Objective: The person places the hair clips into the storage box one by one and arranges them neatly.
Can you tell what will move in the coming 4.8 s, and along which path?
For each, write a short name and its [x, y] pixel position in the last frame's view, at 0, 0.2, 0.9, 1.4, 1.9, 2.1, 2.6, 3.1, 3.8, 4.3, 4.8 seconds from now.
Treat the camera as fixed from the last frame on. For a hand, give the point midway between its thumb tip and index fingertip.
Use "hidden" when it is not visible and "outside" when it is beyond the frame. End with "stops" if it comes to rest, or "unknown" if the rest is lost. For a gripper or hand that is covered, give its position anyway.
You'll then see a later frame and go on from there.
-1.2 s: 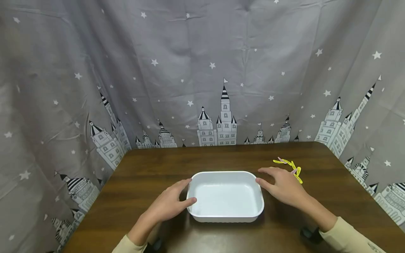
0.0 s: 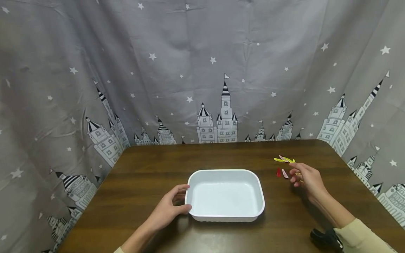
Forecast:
right hand: [283, 163] [289, 163] [299, 167] [300, 169] [296, 173] [295, 174] [293, 176] [293, 178] stops

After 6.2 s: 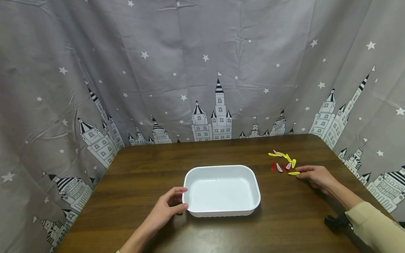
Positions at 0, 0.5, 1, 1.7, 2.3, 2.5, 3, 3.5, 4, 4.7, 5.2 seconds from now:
yellow hair clip: [294, 174] [294, 173] [294, 173] [294, 174] [294, 174] [294, 174] [294, 174] [294, 174] [295, 174] [293, 170] [286, 166]
right hand: [287, 173] [288, 173] [287, 174] [288, 175] [289, 175] [290, 175] [290, 175] [290, 175] [291, 175] [288, 171] [281, 167]

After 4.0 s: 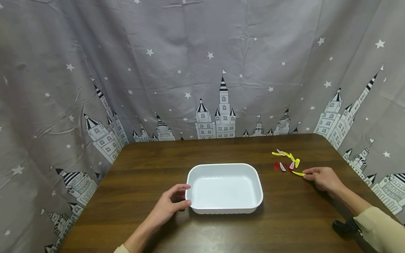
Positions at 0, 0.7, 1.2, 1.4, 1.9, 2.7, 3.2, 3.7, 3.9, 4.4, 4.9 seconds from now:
yellow hair clip: [299, 174] [296, 170] [289, 166] [286, 164] [274, 159] [249, 157] [236, 161] [226, 164] [224, 165] [218, 168] [212, 171]
right hand: [294, 174] [292, 170] [285, 166] [281, 165] [271, 160] [247, 158] [234, 161] [223, 165] [221, 165] [215, 169] [210, 172]

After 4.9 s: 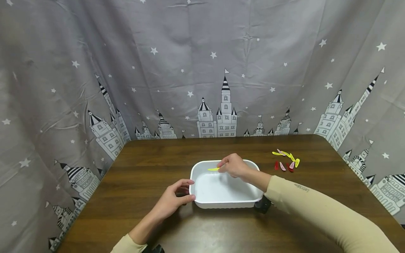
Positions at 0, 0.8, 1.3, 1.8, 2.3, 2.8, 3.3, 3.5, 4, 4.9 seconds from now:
yellow hair clip: [213, 169] [207, 177] [205, 181] [205, 180] stops
right hand: [211, 170] [205, 177] [202, 180] [202, 179] [203, 179] [203, 179] [203, 179] [205, 177] [212, 170] [241, 157]

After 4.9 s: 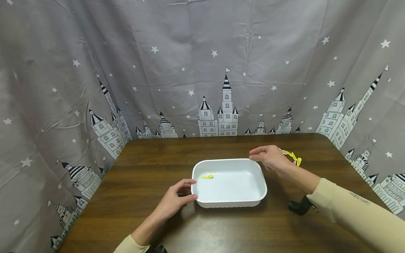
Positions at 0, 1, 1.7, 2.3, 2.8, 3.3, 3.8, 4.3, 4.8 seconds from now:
red hair clip: [292, 169] [292, 169] [292, 169] [291, 168] [291, 168] [291, 167] [291, 168] [289, 165] [286, 161]
right hand: [243, 156] [273, 155] [285, 164] [285, 168] [284, 169] [285, 170] [286, 170] [286, 167] [281, 163]

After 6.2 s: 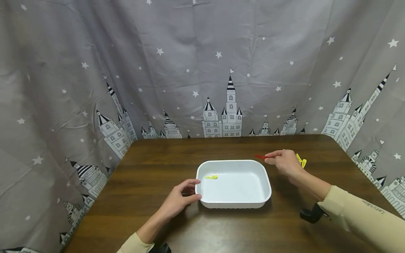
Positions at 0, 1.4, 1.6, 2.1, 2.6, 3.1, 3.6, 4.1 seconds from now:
red hair clip: [261, 157] [234, 161] [231, 163] [223, 166] [216, 171] [213, 178] [212, 183] [212, 183]
right hand: [257, 158] [232, 162] [228, 163] [220, 167] [213, 172] [210, 178] [208, 183] [209, 185]

